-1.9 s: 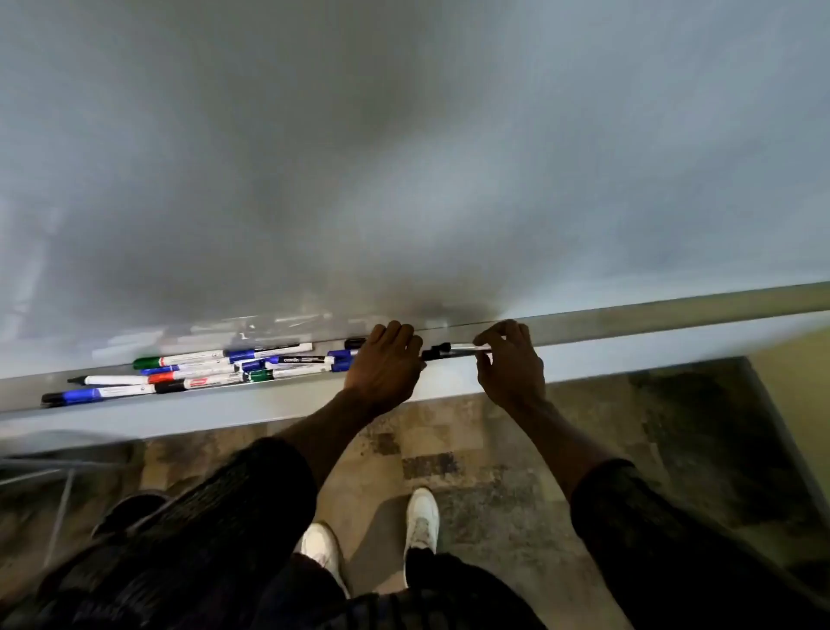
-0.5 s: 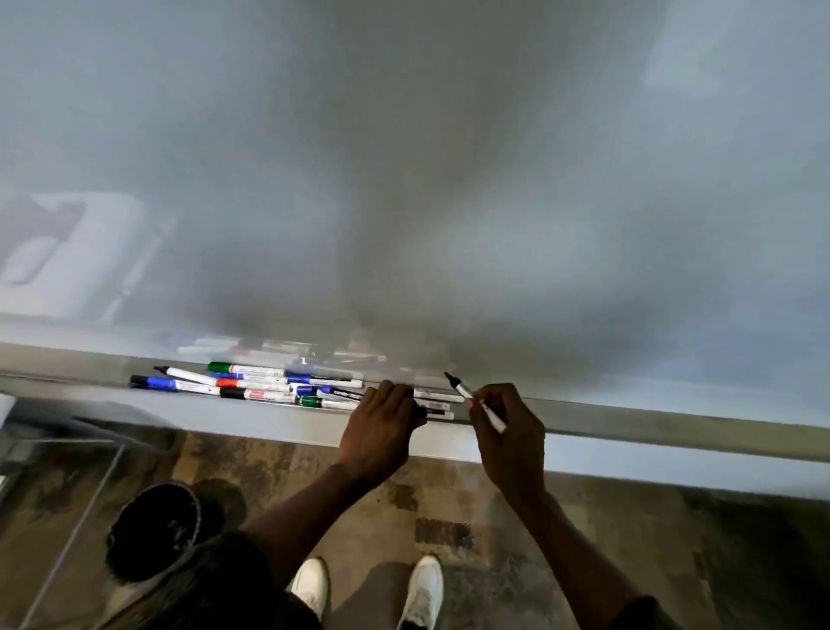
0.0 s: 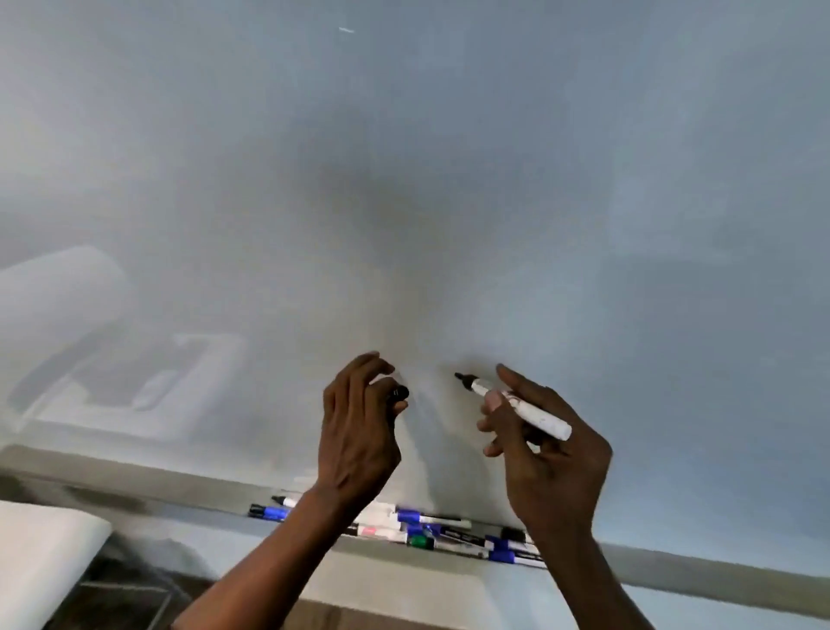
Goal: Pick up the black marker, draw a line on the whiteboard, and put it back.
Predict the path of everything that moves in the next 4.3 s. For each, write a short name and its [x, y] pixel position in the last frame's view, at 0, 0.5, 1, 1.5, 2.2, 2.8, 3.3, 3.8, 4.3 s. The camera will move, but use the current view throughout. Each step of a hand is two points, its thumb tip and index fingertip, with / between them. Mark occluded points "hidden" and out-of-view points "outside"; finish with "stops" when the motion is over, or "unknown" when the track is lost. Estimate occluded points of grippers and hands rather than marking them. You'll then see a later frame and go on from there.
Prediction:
black marker with white barrel: [516, 407] outside outside [304, 181] [234, 273] [99, 442] [34, 512] [104, 556] [134, 615]
black marker cap: [399, 392] [226, 7] outside outside [189, 207] [156, 406] [119, 485] [115, 549] [118, 620]
left hand: [385, 389]/[388, 379] [197, 5]/[216, 13] outside outside [182, 228]/[205, 230] [142, 410]/[162, 401] [105, 481]/[123, 474] [97, 536]/[113, 541] [97, 607]/[108, 613]
right hand: [496, 397]/[503, 372] outside outside [382, 203]/[381, 163] [319, 288]/[314, 270] [190, 436]/[193, 422] [122, 495]/[151, 477] [131, 558]/[138, 534] [150, 602]/[149, 601]

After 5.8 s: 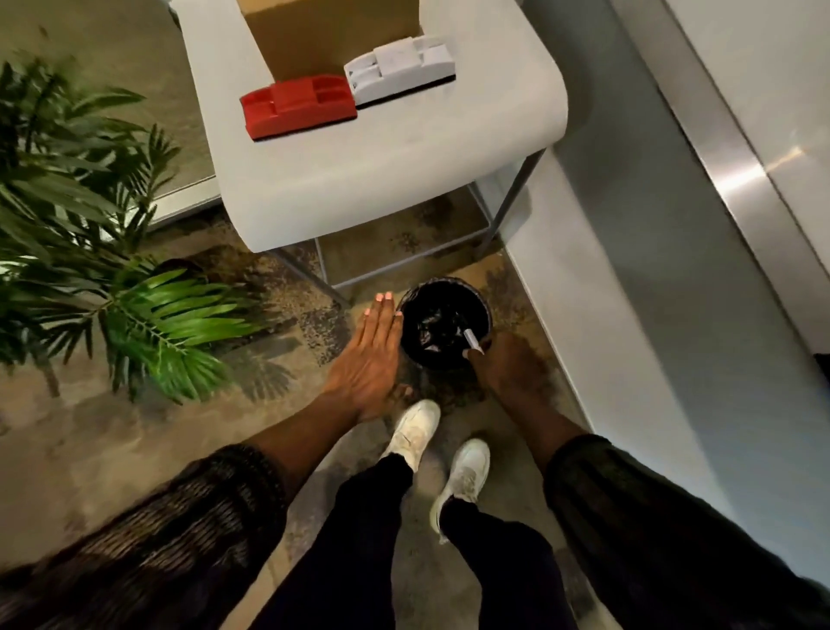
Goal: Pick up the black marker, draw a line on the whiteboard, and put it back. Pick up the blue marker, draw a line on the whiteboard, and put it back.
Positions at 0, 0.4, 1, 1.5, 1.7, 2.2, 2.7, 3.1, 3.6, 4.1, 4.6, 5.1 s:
black marker with white barrel: [472, 340] [439, 344] stops
left hand: [413, 375]/[395, 308] [438, 381]/[423, 304] [538, 425]/[562, 313] [689, 586]/[802, 498] outside outside outside outside outside outside outside outside
right hand: [463, 350]/[487, 359] [475, 383]/[498, 359] [581, 433]/[652, 392] [726, 616]/outside outside outside outside outside outside outside outside outside

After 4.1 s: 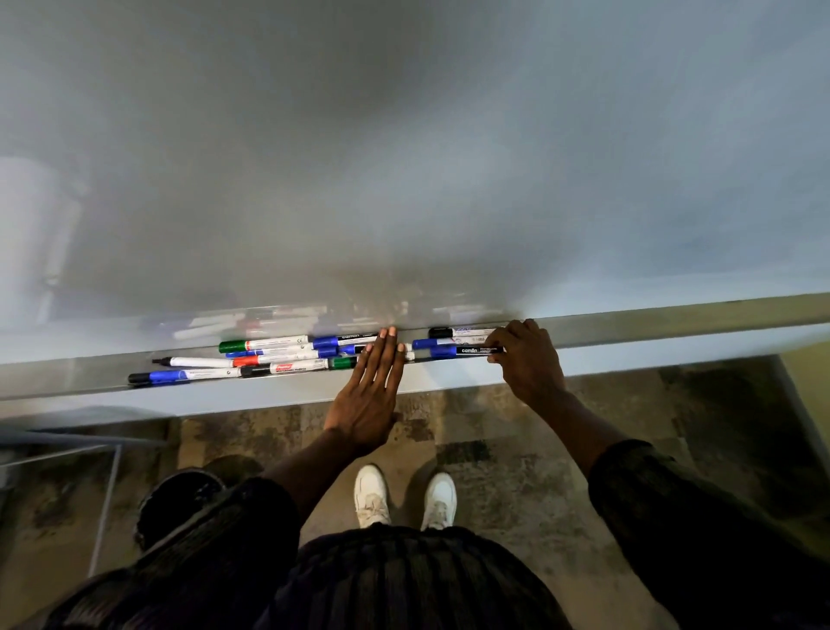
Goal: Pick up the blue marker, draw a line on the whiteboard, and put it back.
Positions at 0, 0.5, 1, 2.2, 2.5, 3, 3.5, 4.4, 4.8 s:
blue marker with black label: [464, 351] [456, 359] [454, 373] [267, 434] [269, 408] outside hidden hidden hidden
blue marker cap: hidden hidden hidden [178, 453] [39, 475] outside hidden hidden hidden
left hand: [406, 411]/[394, 345] [430, 386]/[401, 336] [423, 384]/[421, 377] [173, 454]/[182, 462] [43, 470]/[59, 480] outside unknown
right hand: [496, 361]/[494, 348] [486, 367]/[483, 357] [470, 364]/[464, 362] [259, 423]/[257, 439] [267, 390]/[258, 408] outside unknown

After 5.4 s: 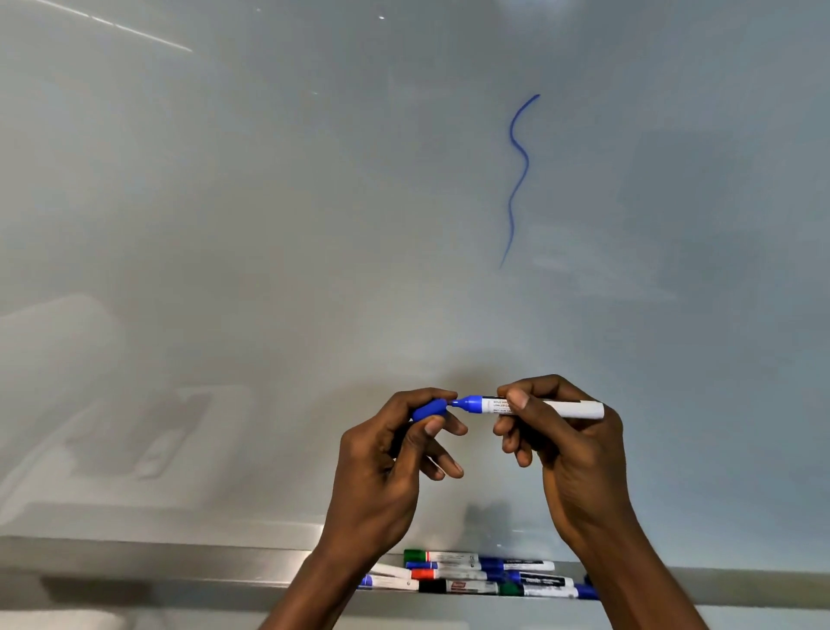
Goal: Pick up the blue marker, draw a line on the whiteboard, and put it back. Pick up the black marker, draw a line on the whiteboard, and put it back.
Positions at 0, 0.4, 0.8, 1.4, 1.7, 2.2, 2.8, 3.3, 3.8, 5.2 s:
blue marker with black label: [529, 408] [523, 419] [504, 441] [533, 489] [562, 541] outside [712, 598] [711, 599] [720, 598] [720, 598]
blue marker cap: [429, 410] [435, 422] [443, 448] [475, 485] [512, 522] hidden hidden hidden hidden hidden
black marker with printed white barrel: [628, 582] [628, 582] [628, 582] [628, 582] [628, 582] [628, 582] [628, 582] [628, 582] [628, 582] outside
left hand: [426, 416]/[446, 397] [432, 429]/[450, 409] [441, 457]/[459, 435] [471, 491]/[492, 472] [486, 539]/[526, 522] [576, 618]/[603, 607] outside/[563, 578] outside/[556, 581] outside/[557, 582] [541, 597]/[544, 591]
right hand: [521, 400]/[503, 397] [509, 406]/[496, 409] [498, 435]/[486, 434] [527, 482]/[512, 483] [559, 544]/[553, 531] outside/[614, 627] [720, 613]/[713, 594] [725, 605]/[706, 587] [697, 593]/[681, 584] outside/[583, 629]

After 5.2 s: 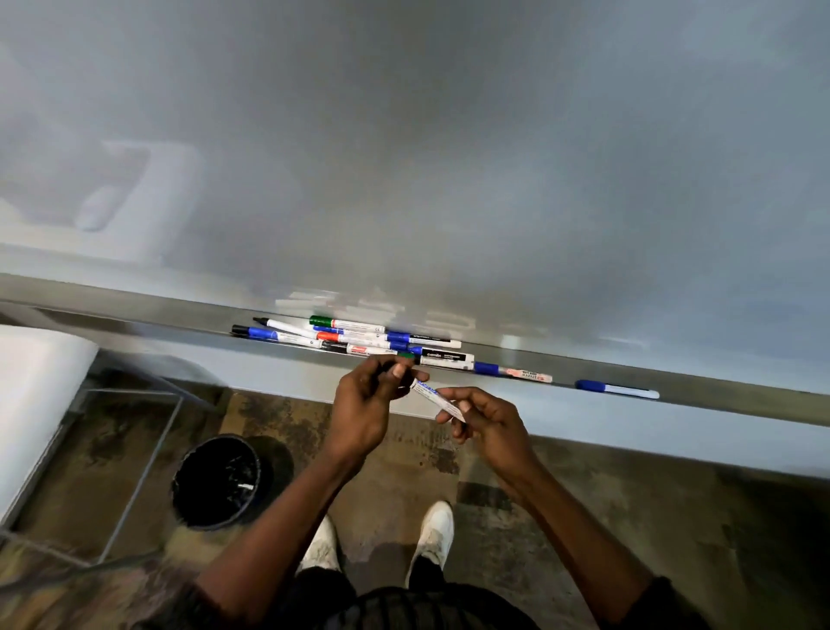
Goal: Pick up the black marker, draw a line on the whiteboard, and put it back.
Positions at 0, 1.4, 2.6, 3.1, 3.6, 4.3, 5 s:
black marker with printed white barrel: [434, 397] [261, 357] [250, 57] hidden outside [220, 130] [214, 229]
black marker cap: hidden [230, 344] outside outside outside [75, 82] [148, 186]
left hand: [399, 367]/[410, 363] [219, 321]/[236, 328] outside outside outside [35, 51]/[107, 64] [117, 152]/[168, 172]
right hand: [461, 403]/[442, 395] [254, 348]/[259, 361] [191, 44]/[191, 5] unknown

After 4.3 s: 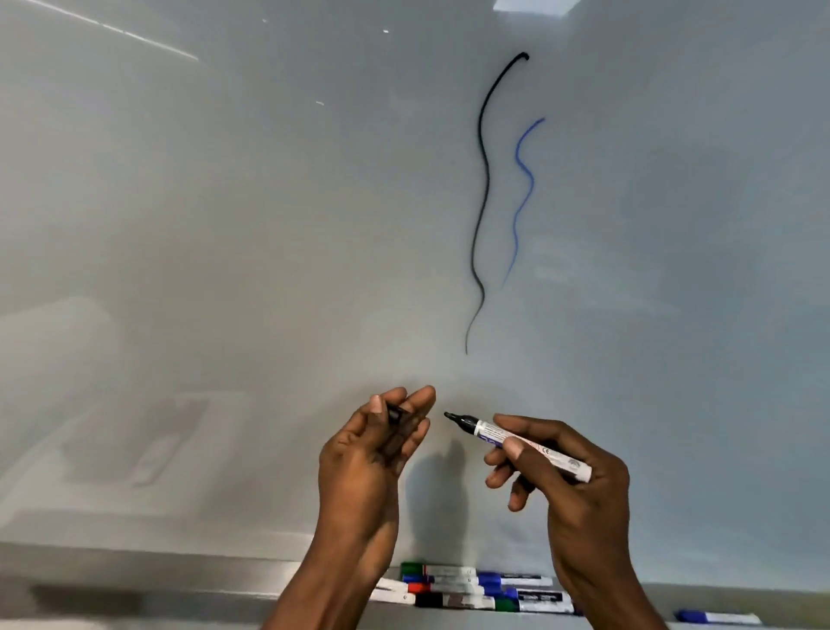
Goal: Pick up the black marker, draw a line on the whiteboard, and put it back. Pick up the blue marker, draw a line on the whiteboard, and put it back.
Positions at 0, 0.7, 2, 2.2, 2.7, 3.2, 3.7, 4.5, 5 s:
black marker with printed white barrel: [520, 447] [486, 502] [671, 625] [709, 611] [707, 606] [700, 610] [711, 609] stops
black marker cap: [393, 413] [430, 474] hidden hidden hidden hidden hidden hidden hidden
blue marker with red-printed label: [616, 611] [616, 611] [616, 611] [616, 611] [616, 611] [616, 611] [616, 611] [617, 601] outside
left hand: [383, 401]/[406, 400] [417, 454]/[439, 463] outside/[597, 598] outside/[559, 597] outside/[539, 607] outside/[537, 609] outside/[540, 607] outside/[546, 605] [494, 624]/[522, 624]
right hand: [514, 446]/[504, 429] [476, 506]/[471, 486] outside/[685, 615] [719, 618]/[713, 604] [732, 606]/[713, 602] [736, 627]/[704, 601] [676, 616]/[668, 601] [629, 612]/[626, 600] outside

